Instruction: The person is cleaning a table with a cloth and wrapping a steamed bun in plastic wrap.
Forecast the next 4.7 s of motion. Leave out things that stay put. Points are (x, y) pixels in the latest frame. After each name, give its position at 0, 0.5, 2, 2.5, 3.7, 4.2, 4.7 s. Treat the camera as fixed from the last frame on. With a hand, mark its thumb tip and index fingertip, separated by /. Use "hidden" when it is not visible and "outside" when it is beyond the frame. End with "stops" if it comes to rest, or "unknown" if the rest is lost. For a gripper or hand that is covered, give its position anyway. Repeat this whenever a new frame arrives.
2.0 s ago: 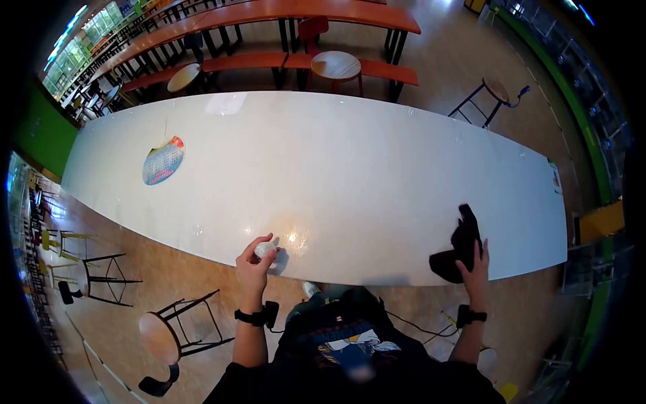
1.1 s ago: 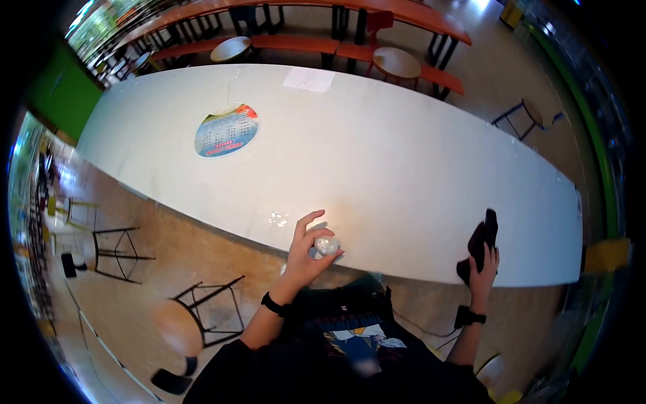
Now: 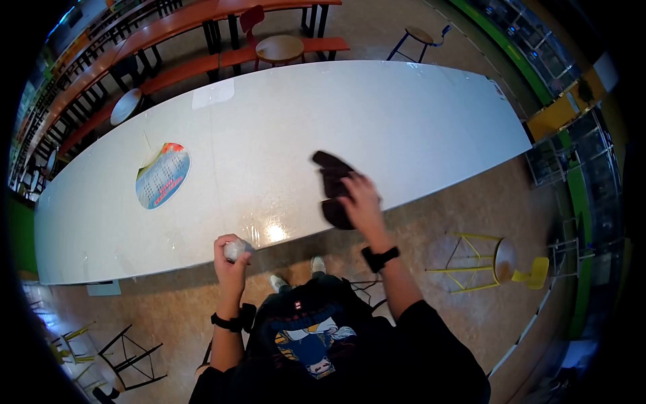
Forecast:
black cloth: (336, 189) (426, 145) (435, 110) (437, 135) (410, 168) (422, 161) (422, 162)
white plastic-wrapped ball: (234, 250) (235, 240) (228, 242) (227, 237) (235, 285) (264, 272) (266, 271)
left hand: (249, 254)/(234, 241) (241, 230)/(234, 231) (232, 231)/(228, 236) (234, 228)/(222, 227) (234, 269)/(235, 266) (266, 258)/(269, 252) (265, 256)/(269, 253)
right hand: (342, 198)/(346, 179) (422, 146)/(431, 133) (431, 111)/(439, 106) (432, 138)/(444, 130) (411, 172)/(422, 162) (421, 165)/(433, 158) (421, 165)/(433, 158)

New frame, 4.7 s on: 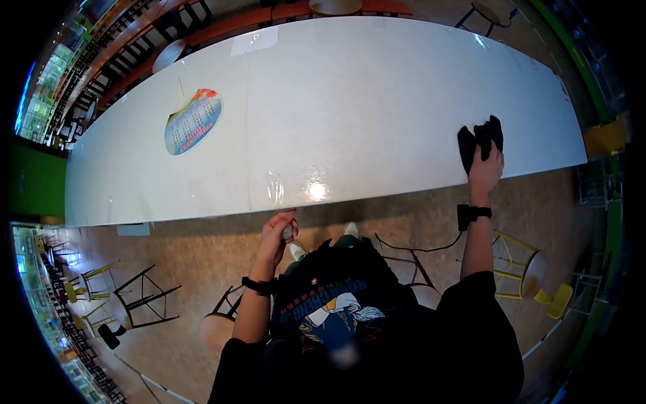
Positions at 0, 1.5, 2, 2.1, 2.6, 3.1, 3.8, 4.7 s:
black cloth: (480, 142) (479, 156) stops
white plastic-wrapped ball: (288, 231) (279, 243) (272, 227) (266, 216) (246, 230) (225, 235) (253, 247) (254, 247)
clear plastic strip: hidden (284, 223) (281, 206) (279, 199) (259, 185) (302, 168) (241, 219) (248, 234)
left hand: (289, 216)/(295, 212) (277, 223)/(286, 228) (272, 205)/(281, 211) (266, 193)/(275, 199) (242, 204)/(263, 185) (223, 238)/(223, 196) (269, 266)/(248, 235) (275, 263)/(233, 227)
right hand: (479, 146)/(492, 141) (297, 228)/(291, 217) (295, 203)/(287, 198) (291, 189)/(283, 186) (279, 169)/(269, 169) (305, 148)/(307, 143) (269, 205)/(266, 201) (266, 239)/(265, 234)

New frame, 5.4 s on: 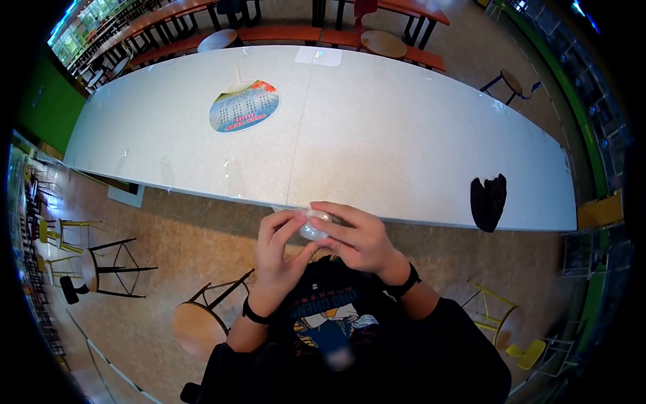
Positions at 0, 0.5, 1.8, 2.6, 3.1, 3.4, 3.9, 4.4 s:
white plastic-wrapped ball: (315, 226) (344, 204) (301, 222) (283, 235) (278, 230) (291, 233) (301, 231) (268, 211)
clear plastic strip: (301, 214) (321, 205) (322, 244) (299, 246) (293, 234) hidden hidden hidden
left hand: (315, 241)/(302, 217) (261, 223)/(263, 205) (309, 245)/(316, 200) (303, 249)/(301, 222) (285, 228)/(296, 229) (287, 241)/(308, 232) (323, 242)/(332, 214) (271, 193)/(277, 181)
right hand: (321, 244)/(309, 220) (339, 229)/(335, 205) (311, 226)/(316, 211) (298, 240)/(305, 209) (306, 242)/(309, 217) (296, 250)/(291, 219) (311, 247)/(305, 214) (475, 201)/(497, 189)

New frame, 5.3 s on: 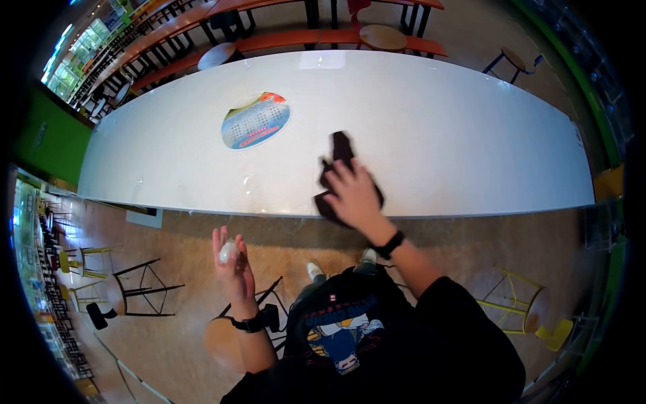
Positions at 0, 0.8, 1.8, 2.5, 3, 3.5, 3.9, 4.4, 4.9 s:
black cloth: (343, 182) (510, 191) (412, 104) (346, 100) (476, 102) (449, 107) (426, 179) (526, 182) (368, 163)
white plastic-wrapped ball: (228, 252) (320, 206) (330, 199) (334, 183) (331, 188) (326, 188) (330, 188) (332, 182) (335, 189)
left hand: (227, 250)/(214, 231) (318, 199)/(318, 183) (334, 203)/(339, 197) (351, 186)/(341, 174) (346, 191)/(345, 187) (342, 189)/(339, 185) (340, 192)/(342, 181) (352, 182)/(347, 172) (349, 189)/(343, 191)
right hand: (340, 192)/(345, 168) (494, 190)/(501, 182) (407, 111)/(404, 94) (341, 119)/(329, 105) (479, 107)/(483, 102) (439, 111)/(441, 100) (431, 192)/(427, 178) (524, 174)/(530, 167) (369, 187)/(354, 164)

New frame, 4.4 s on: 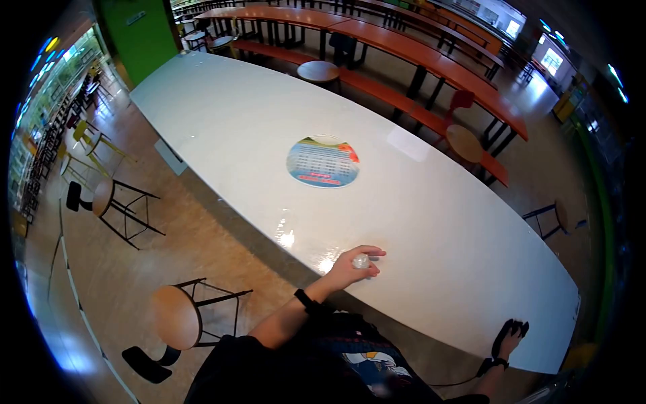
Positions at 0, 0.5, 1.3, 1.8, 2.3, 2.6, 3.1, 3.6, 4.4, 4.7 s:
black cloth: (509, 336) (392, 263) (486, 295) (485, 332) (360, 249) (345, 195) (484, 284) (472, 316) stops
white plastic-wrapped ball: (360, 262) (360, 269) (264, 301) (260, 292) (253, 271) (263, 255) (273, 267) (280, 266) hidden hidden
left hand: (376, 271)/(377, 261) (370, 277)/(364, 275) (262, 301)/(260, 288) (245, 273)/(253, 277) (247, 249)/(246, 265) (254, 240)/(267, 244) (264, 244)/(282, 252) (283, 253)/(286, 255) (279, 250)/(283, 258) (284, 228)/(287, 238)
right hand: (511, 328)/(519, 325) (385, 280)/(385, 256) (486, 297)/(492, 279) (483, 330)/(496, 324) (352, 263)/(354, 242) (340, 207)/(344, 190) (483, 276)/(494, 267) (474, 309)/(490, 307) (305, 279)/(307, 258) (288, 244)/(286, 229)

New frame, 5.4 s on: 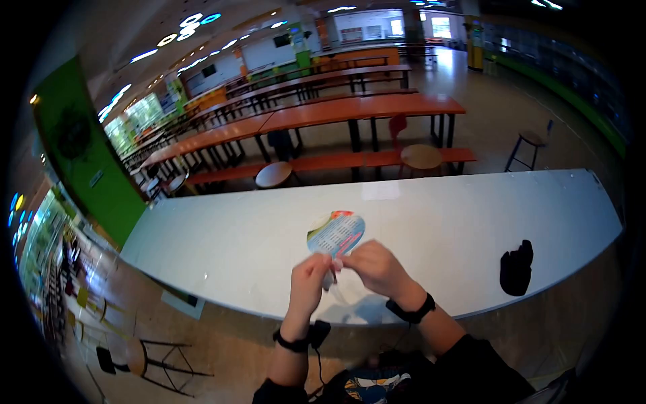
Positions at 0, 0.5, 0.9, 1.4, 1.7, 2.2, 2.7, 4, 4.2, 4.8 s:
white plastic-wrapped ball: (328, 278) (361, 285) (386, 290) (382, 306) (372, 317) (363, 331) hidden (402, 325) (421, 313) (400, 313)
left hand: (326, 256)/(335, 271) (386, 287)/(383, 279) (394, 299)/(369, 263) (389, 311)/(357, 280) (385, 327)/(365, 302) (374, 335)/(354, 317) (385, 333)/(381, 313) (387, 308)/(389, 291) (409, 300)/(409, 283) (385, 300)/(398, 292)
right hand: (356, 266)/(344, 259) (425, 261)/(421, 255) (414, 281)/(411, 274) (397, 308)/(385, 294) (388, 328)/(374, 305) (381, 345)/(367, 326) (390, 324)/(387, 305) (412, 327)/(408, 312) (429, 314)/(427, 300) (517, 264)/(527, 247)

